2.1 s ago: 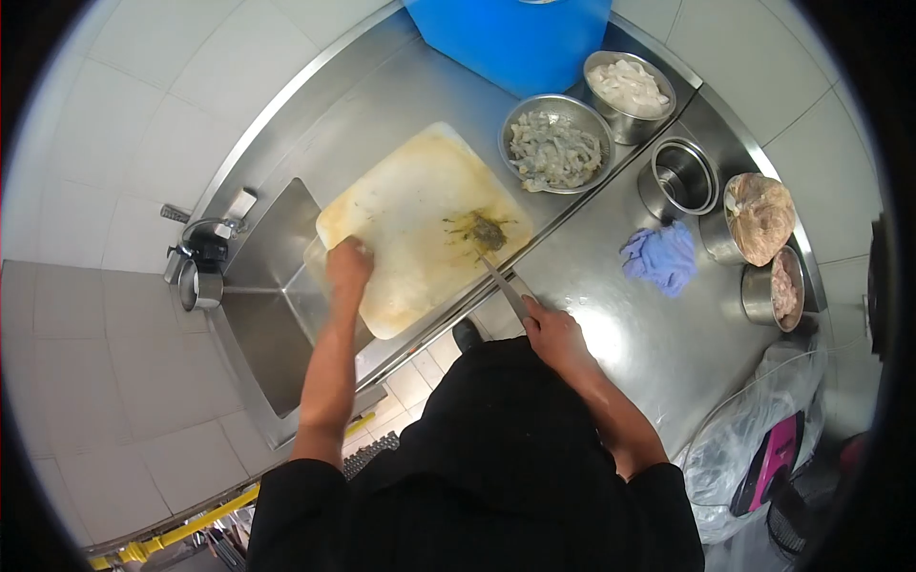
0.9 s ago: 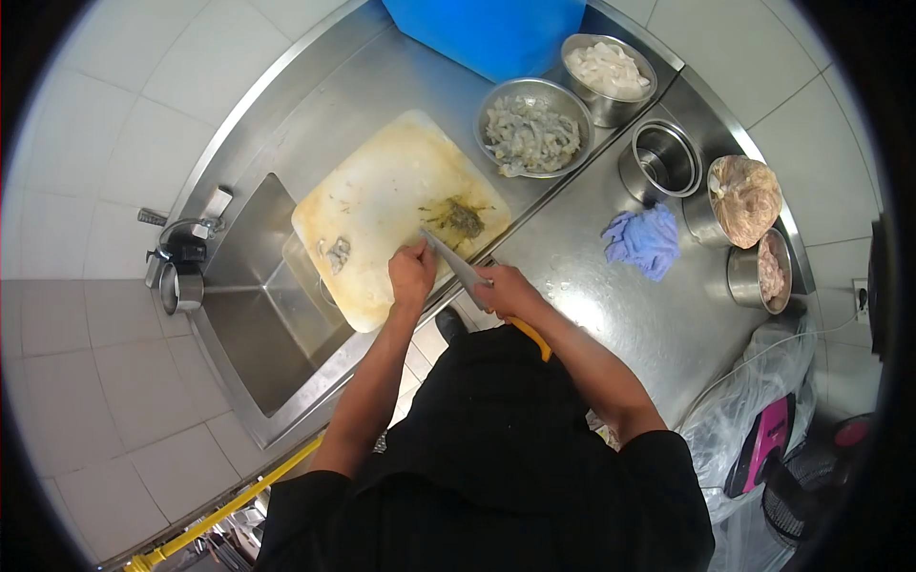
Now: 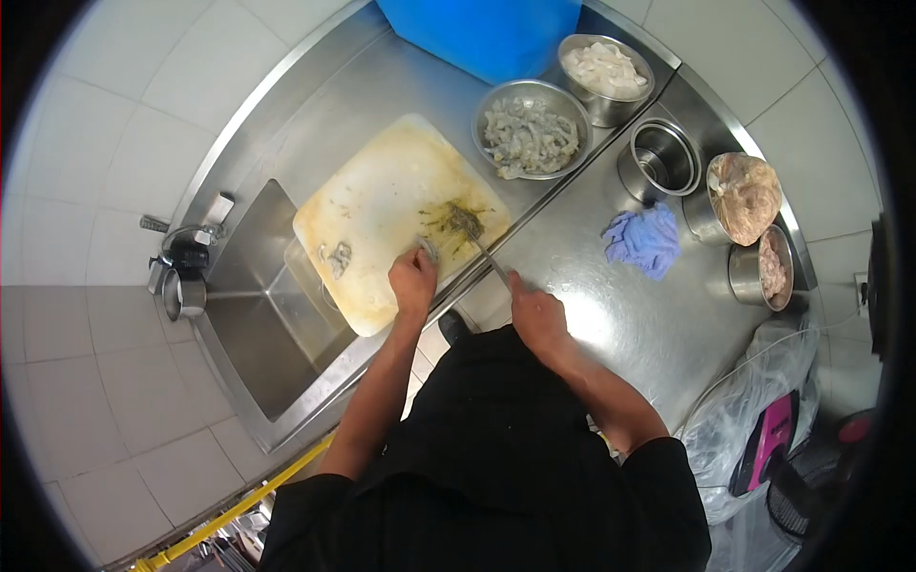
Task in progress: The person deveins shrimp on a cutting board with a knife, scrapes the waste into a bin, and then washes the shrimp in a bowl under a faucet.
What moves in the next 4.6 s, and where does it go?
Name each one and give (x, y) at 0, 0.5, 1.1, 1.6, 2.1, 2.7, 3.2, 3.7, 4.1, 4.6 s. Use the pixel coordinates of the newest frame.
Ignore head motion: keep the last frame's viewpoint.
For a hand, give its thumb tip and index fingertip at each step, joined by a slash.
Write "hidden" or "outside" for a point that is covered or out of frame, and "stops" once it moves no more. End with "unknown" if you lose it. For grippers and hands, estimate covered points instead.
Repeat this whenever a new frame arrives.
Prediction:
yellow-handled knife: (511, 283) (505, 289) (498, 287) (488, 297) (494, 314) (509, 299) (489, 294) (500, 283) (504, 294) (487, 293)
raw peeled shrimp: (428, 249) (489, 163) hidden hidden hidden hidden hidden hidden hidden hidden
raw peeled shrimp: hidden hidden (381, 229) (426, 253) (430, 255) (431, 258) (431, 257) hidden hidden hidden
raw peeled shrimp: hidden hidden hidden hidden hidden hidden hidden hidden (343, 234) (421, 247)
left hand: (426, 247)/(423, 251) (412, 213)/(417, 202) (379, 228)/(383, 225) (425, 252)/(421, 248) (432, 254)/(431, 254) (430, 254)/(427, 251) (438, 260)/(431, 265) (424, 217)/(421, 199) (346, 247)/(343, 238) (423, 255)/(419, 249)
right hand: (524, 297)/(516, 272) (518, 301)/(513, 276) (508, 295)/(505, 271) (487, 292)/(479, 270) (493, 311)/(484, 288) (518, 312)/(511, 284) (502, 300)/(496, 277) (517, 295)/(508, 273) (514, 301)/(509, 278) (493, 291)/(485, 271)

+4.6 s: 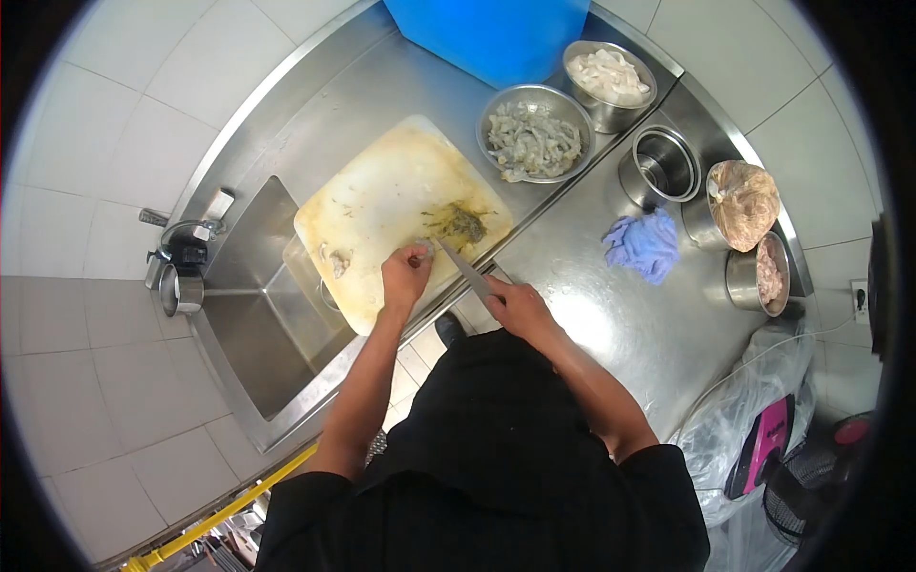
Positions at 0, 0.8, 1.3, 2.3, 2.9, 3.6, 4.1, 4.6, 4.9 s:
yellow-handled knife: (490, 295) (498, 325) (502, 303) (510, 301) (486, 296) (502, 325) (507, 293) (495, 291) (499, 295)
raw peeled shrimp: hidden hidden hidden (330, 254) (422, 249) (424, 250) (428, 254) (429, 252) hidden
raw peeled shrimp: hidden hidden hidden hidden (347, 256) (347, 256) (347, 256) (347, 256) (371, 251)
left hand: (425, 256)/(421, 249) (428, 255)/(425, 253) (425, 255)/(423, 252) (337, 264)/(333, 255) (427, 258)/(418, 248) (429, 256)/(424, 250) (425, 257)/(426, 260) (438, 247)/(431, 246) (367, 238)/(368, 215)
right hand: (495, 292)/(487, 273) (496, 322)/(488, 302) (512, 311)/(506, 287) (518, 306)/(515, 282) (484, 285)/(475, 268) (500, 324)/(491, 302) (514, 303)/(511, 280) (502, 297)/(498, 274) (507, 299)/(502, 278)

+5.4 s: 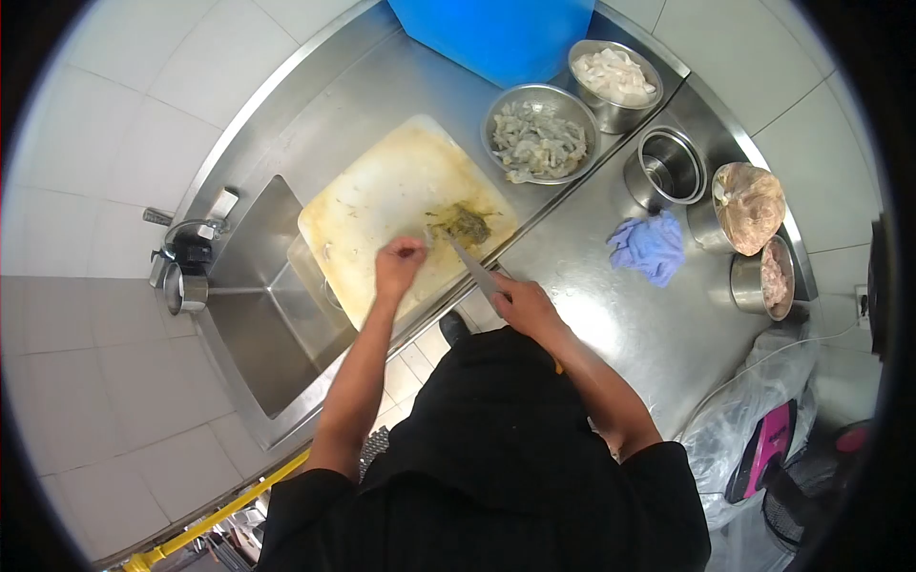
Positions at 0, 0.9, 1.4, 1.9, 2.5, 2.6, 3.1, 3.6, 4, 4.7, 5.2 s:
yellow-handled knife: (495, 290) (493, 308) (503, 318) (508, 298) (500, 299) (510, 302) (505, 294) (492, 300) (488, 304) (505, 294) (515, 303)
raw peeled shrimp: (418, 245) (430, 250) (435, 253) (429, 256) hidden hidden hidden hidden hidden hidden hidden
raw peeled shrimp: hidden hidden hidden hidden hidden hidden (336, 232) (420, 250) (428, 253) (428, 254) hidden
left hand: (419, 251)/(416, 244) (434, 252)/(433, 246) (430, 253)/(431, 253) (436, 252)/(429, 253) (395, 207)/(401, 190) (340, 214)/(338, 200) (350, 244)/(345, 234) (422, 251)/(419, 244) (432, 251)/(429, 249) (428, 250)/(424, 249) (428, 214)/(445, 212)
right hand: (500, 289)/(492, 267) (489, 304)/(482, 283) (505, 318)/(496, 296) (520, 309)/(513, 283) (514, 306)/(506, 283) (519, 307)/(512, 283) (514, 302)/(509, 277) (491, 296)/(482, 280) (485, 300)/(475, 280) (516, 305)/(510, 282) (524, 312)/(520, 292)

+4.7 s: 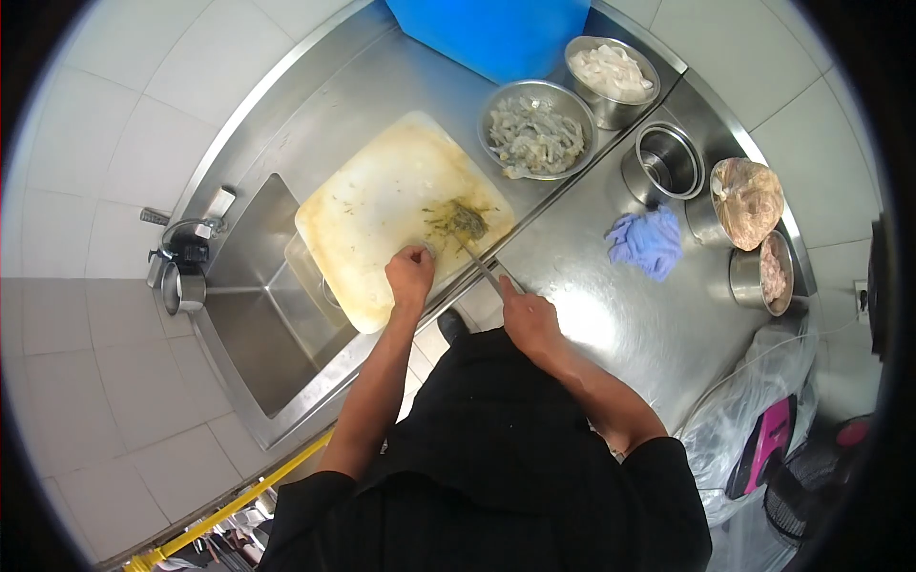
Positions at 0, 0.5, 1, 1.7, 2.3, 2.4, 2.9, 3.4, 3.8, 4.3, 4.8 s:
yellow-handled knife: (502, 290) (513, 298) (558, 297) (581, 400) (569, 517) (566, 526) (574, 545) (597, 501) (587, 513) stops
stained white cutting board: (402, 220) (402, 220) (397, 221) (406, 253) (458, 413) (470, 434) (558, 466) (568, 461) (569, 463) stops
pile of dark shrimp veins: (467, 220) (467, 220) (467, 220) (482, 229) (528, 444) (535, 464) (593, 481) (604, 466) hidden hidden hidden
left hand: (425, 247)/(421, 246) (425, 209)/(442, 208) (345, 285)/(349, 292) (362, 329)/(372, 306) (371, 474)/(395, 447) (386, 487)/(410, 463) (524, 502)/(535, 481) (536, 496)/(546, 478) (538, 502)/(546, 484) stops
right hand: (514, 300)/(507, 277) (522, 308)/(517, 288) (561, 337)/(569, 295) (564, 422)/(587, 400) (558, 516)/(557, 517) (556, 525)/(556, 525) (569, 550)/(572, 549) (591, 508)/(591, 510) (581, 518)/(579, 520) (586, 507)/(582, 510) (584, 509)/(580, 512)

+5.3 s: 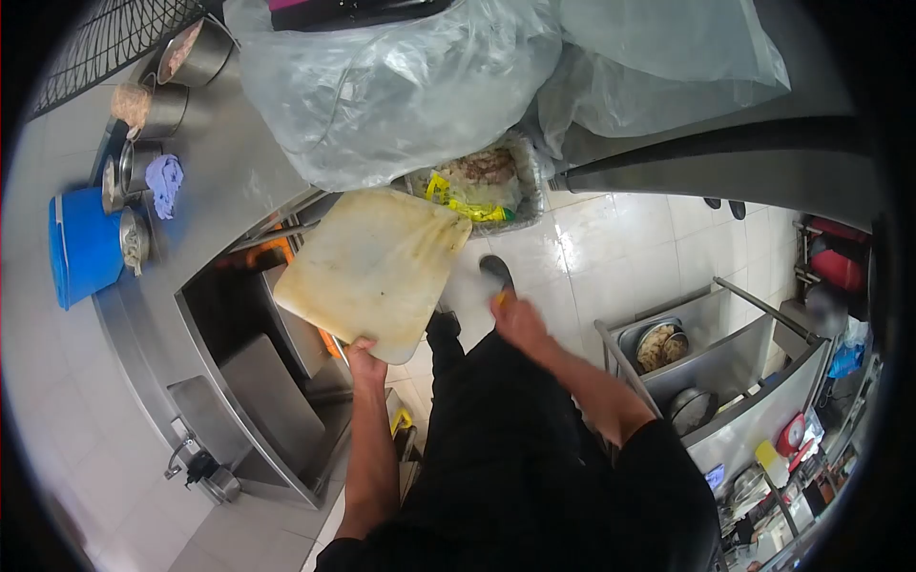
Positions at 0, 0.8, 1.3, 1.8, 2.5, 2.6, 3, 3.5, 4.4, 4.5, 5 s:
yellow-handled knife: (492, 289) (495, 268) (474, 289) (432, 333) (476, 271) (448, 341) (459, 331) (418, 339) (468, 251) (478, 253) (445, 274)
stained white cutting board: (374, 272) (364, 271) (368, 275) (372, 274) (382, 277) (380, 276) (378, 277) (378, 281) stops
left hand: (370, 338)/(366, 309) (363, 336)/(358, 306) (371, 342)/(367, 313) (382, 343)/(375, 313) (390, 348)/(383, 317) (389, 348)/(381, 317) (383, 349)/(375, 318) (389, 356)/(378, 324) (397, 358)/(381, 329) stops
right hand: (489, 302)/(504, 300) (494, 281)/(511, 282) (474, 304)/(489, 302) (448, 330)/(465, 322) (475, 292)/(490, 291) (459, 340)/(475, 332) (462, 340)/(477, 329) (433, 333)/(449, 324) (458, 272)/(472, 274) (467, 270)/(481, 274) (439, 289)/(457, 289)

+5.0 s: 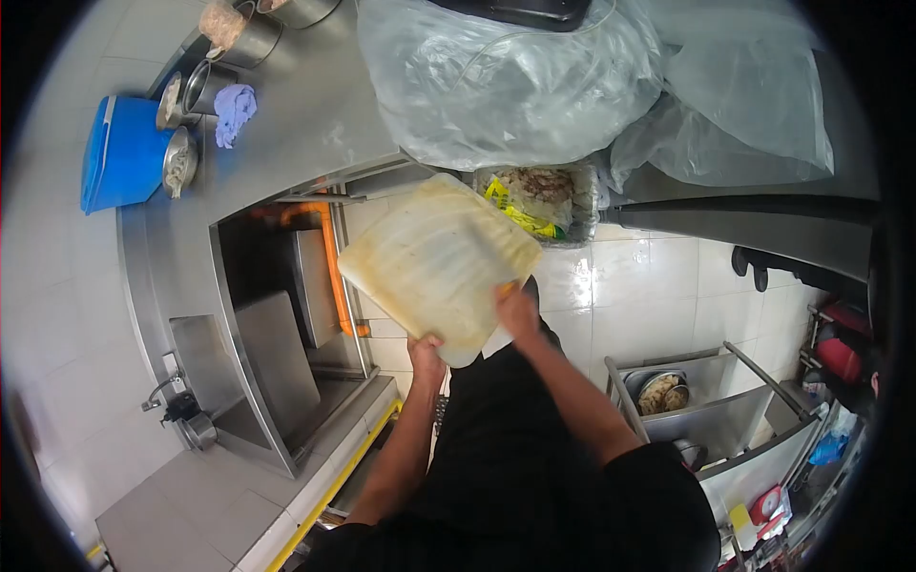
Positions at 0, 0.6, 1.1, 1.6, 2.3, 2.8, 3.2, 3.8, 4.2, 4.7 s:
yellow-handled knife: (499, 272) (513, 261) (535, 260) (501, 302) (547, 252) (545, 274) (564, 275) (486, 331) (573, 286) (283, 280)
stained white cutting board: (439, 266) (438, 267) (439, 268) (439, 268) (438, 268) (434, 261) (428, 260) (426, 257) (395, 308) (207, 345)
left hand: (439, 338)/(427, 307) (436, 341)/(424, 309) (438, 337)/(426, 307) (436, 338)/(423, 308) (429, 342)/(419, 311) (419, 329)/(413, 300) (414, 329)/(410, 303) (411, 326)/(407, 298) (374, 379)/(373, 353) (234, 408)/(227, 387)
right hand: (492, 284)/(506, 289) (504, 277)/(516, 279) (522, 284)/(538, 279) (502, 317)/(517, 312) (541, 264)/(551, 270) (542, 286)/(555, 293) (557, 286)/(568, 292) (504, 329)/(519, 321) (565, 298)/(575, 306) (298, 303)/(297, 278)

